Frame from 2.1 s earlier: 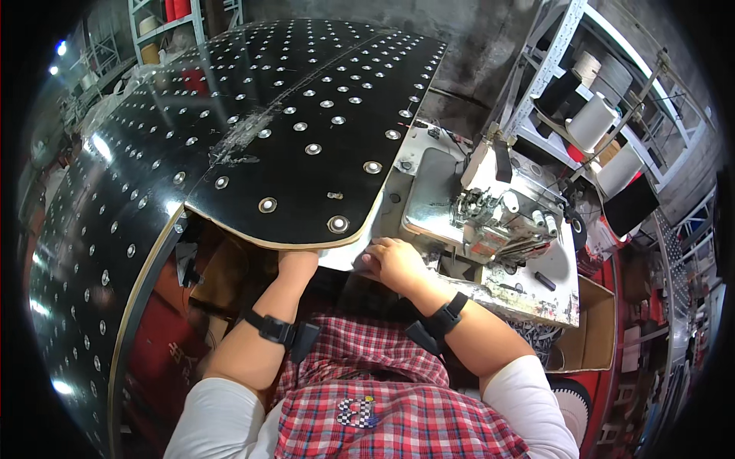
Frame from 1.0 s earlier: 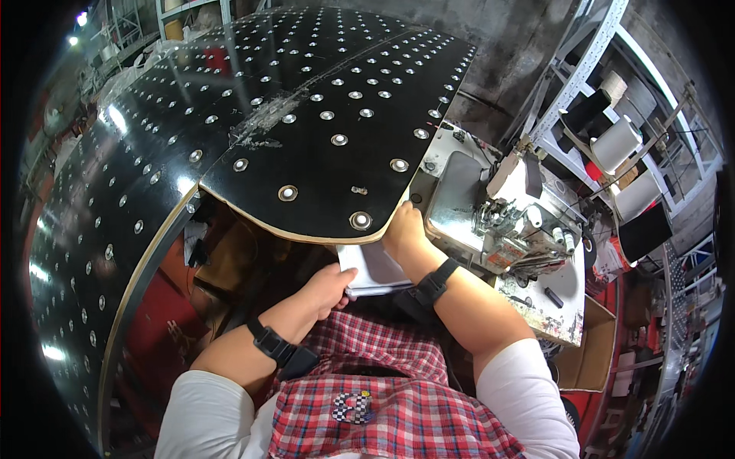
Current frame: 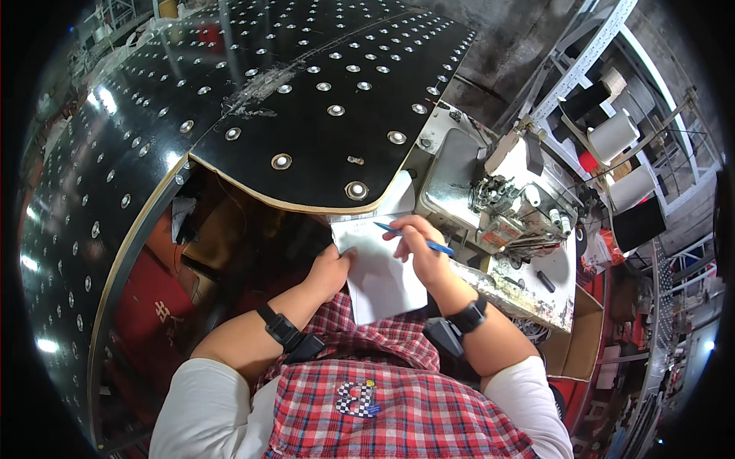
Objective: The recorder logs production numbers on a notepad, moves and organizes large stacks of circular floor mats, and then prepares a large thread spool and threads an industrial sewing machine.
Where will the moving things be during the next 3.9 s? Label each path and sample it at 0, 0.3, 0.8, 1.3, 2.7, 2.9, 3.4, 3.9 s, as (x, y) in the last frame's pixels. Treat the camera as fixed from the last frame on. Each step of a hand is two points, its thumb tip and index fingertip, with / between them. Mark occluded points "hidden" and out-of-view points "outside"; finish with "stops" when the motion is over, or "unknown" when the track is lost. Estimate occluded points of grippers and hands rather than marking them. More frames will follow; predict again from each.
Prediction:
blue ballpoint pen: (413, 238) (405, 227) (398, 235) stops
right hand: (405, 228)/(398, 226) (375, 215)/(380, 227) (366, 228)/(380, 232) (368, 230)/(380, 233) (369, 229)/(382, 232) stops

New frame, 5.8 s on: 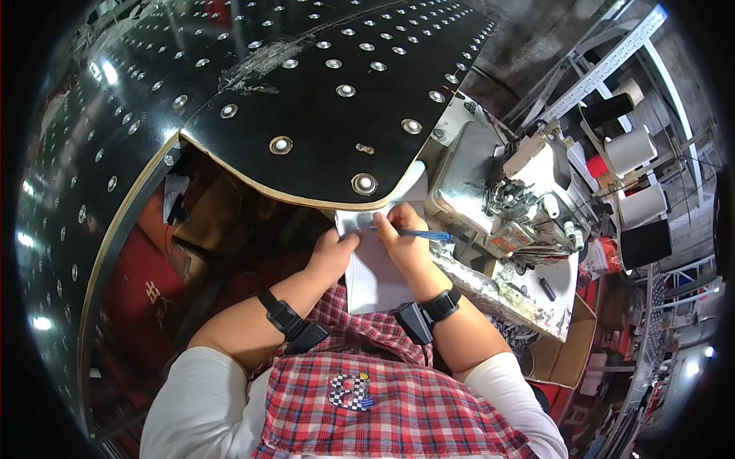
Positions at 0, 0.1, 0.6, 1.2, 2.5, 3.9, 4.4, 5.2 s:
white paper notepad: (377, 259) (376, 259) (375, 260) (375, 260) (374, 260) (394, 253) (399, 225) (373, 253)
blue ballpoint pen: (413, 233) (411, 232) (407, 234) (408, 235) (405, 236) (440, 233) (438, 228) (404, 230)
left hand: (355, 236)/(355, 236) (353, 237)/(356, 241) (356, 239)/(360, 242) (355, 239)/(358, 242) (354, 240)/(360, 241) (383, 236)/(372, 238) (388, 234)/(382, 234) (355, 236)/(359, 233)
right hand: (374, 222)/(385, 228) (376, 218)/(388, 228) (370, 221)/(385, 228) (370, 223)/(384, 229) (371, 222)/(384, 229) (402, 225)/(412, 216) (401, 219)/(411, 214) (377, 220)/(387, 224)

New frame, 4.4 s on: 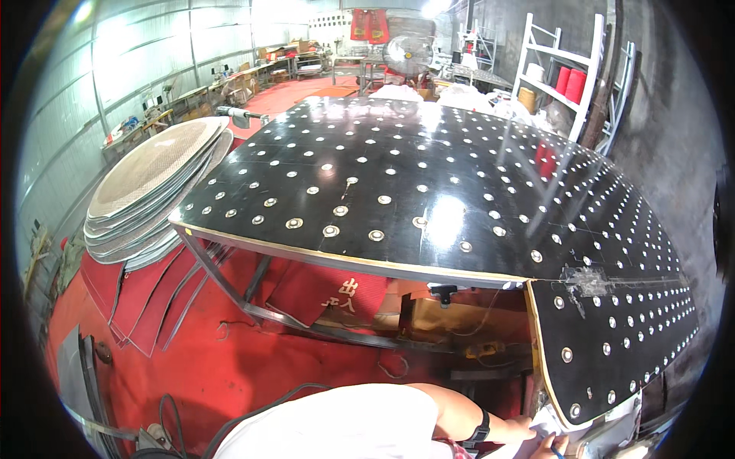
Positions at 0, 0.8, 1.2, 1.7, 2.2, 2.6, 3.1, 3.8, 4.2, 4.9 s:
white paper notepad: (540, 434) (514, 437) (515, 436) (515, 436) (513, 448) outside hidden hidden hidden hidden
blue ballpoint pen: (556, 452) (550, 438) (551, 438) (552, 437) outside hidden hidden hidden hidden hidden
left hand: (531, 433)/(525, 431) (517, 418)/(517, 419) (520, 417)/(517, 420) (520, 417)/(516, 419) (501, 426)/(507, 426) outside outside outside outside outside
right hand: (548, 431)/(552, 433) (543, 420)/(543, 427) (544, 419)/(544, 426) (544, 420)/(544, 427) outside unknown

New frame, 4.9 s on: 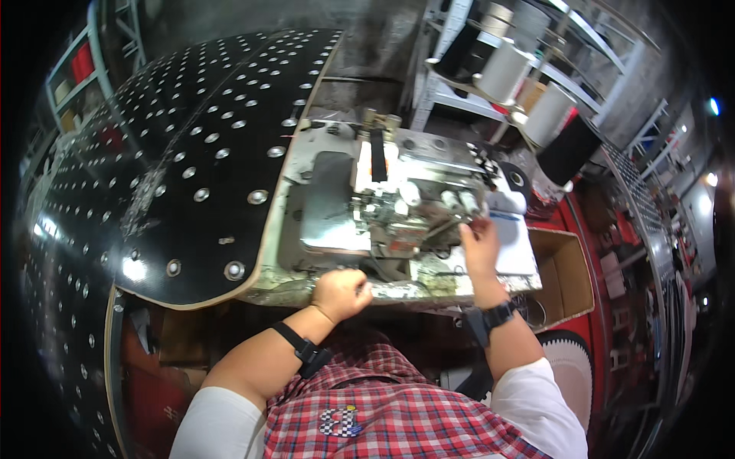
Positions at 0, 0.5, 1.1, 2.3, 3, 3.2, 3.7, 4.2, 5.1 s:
left hand: (370, 286)/(359, 287) (243, 347)/(246, 349) outside unknown
right hand: (465, 224)/(473, 222) (379, 292)/(372, 282) (105, 403)/(105, 403) unknown

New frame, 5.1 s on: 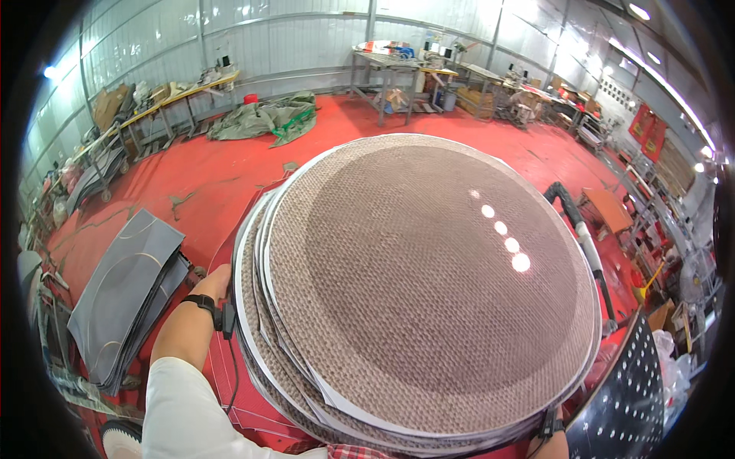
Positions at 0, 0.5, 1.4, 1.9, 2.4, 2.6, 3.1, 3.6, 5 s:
thick stack of round beige woven mats: (425, 281) (438, 345) (479, 376) outside outside hidden hidden outside outside
left hand: (244, 266)/(253, 275) (235, 337)/(246, 333) (227, 312)/(240, 311) outside unknown
right hand: (553, 386)/(539, 384) (560, 373)/(548, 376) (529, 421)/(522, 417) (640, 399)/(629, 404) (625, 439)/(621, 440) outside (634, 449)/(629, 445) outside outside

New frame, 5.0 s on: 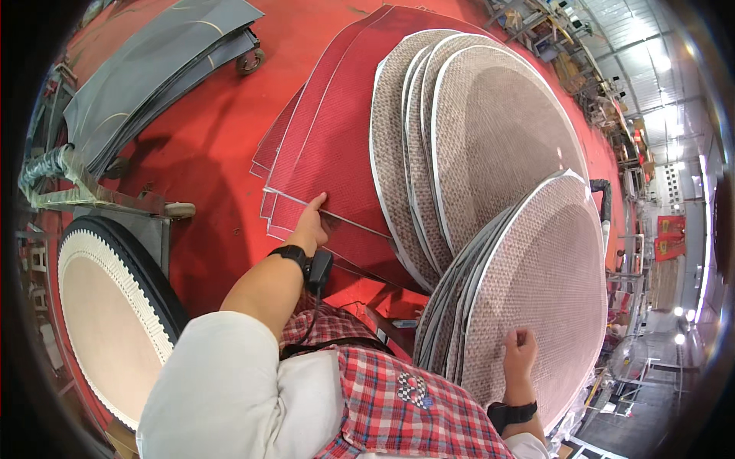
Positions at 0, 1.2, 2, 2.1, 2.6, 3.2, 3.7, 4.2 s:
smaller stack of round beige mats with gray backing: (477, 149) (497, 135) (452, 115) (465, 118) (465, 118) hidden hidden hidden
metal cart loaded with gray rectangular mats: (155, 86) (155, 86) (155, 86) (155, 86) (155, 86) (155, 86) (121, 76) (119, 77)
left hand: (325, 191)/(337, 196) (350, 201)/(349, 203) (320, 218)/(317, 217) (259, 238)/(256, 241) (145, 223)/(148, 231) (74, 104)/(78, 110) unknown
right hand: (510, 332)/(511, 335) (603, 235)/(599, 241) (537, 202)/(530, 201) (489, 197)/(481, 194) (273, 125)/(275, 129) (270, 59)/(273, 59) (206, 37)/(212, 38) (170, 52)/(177, 52)

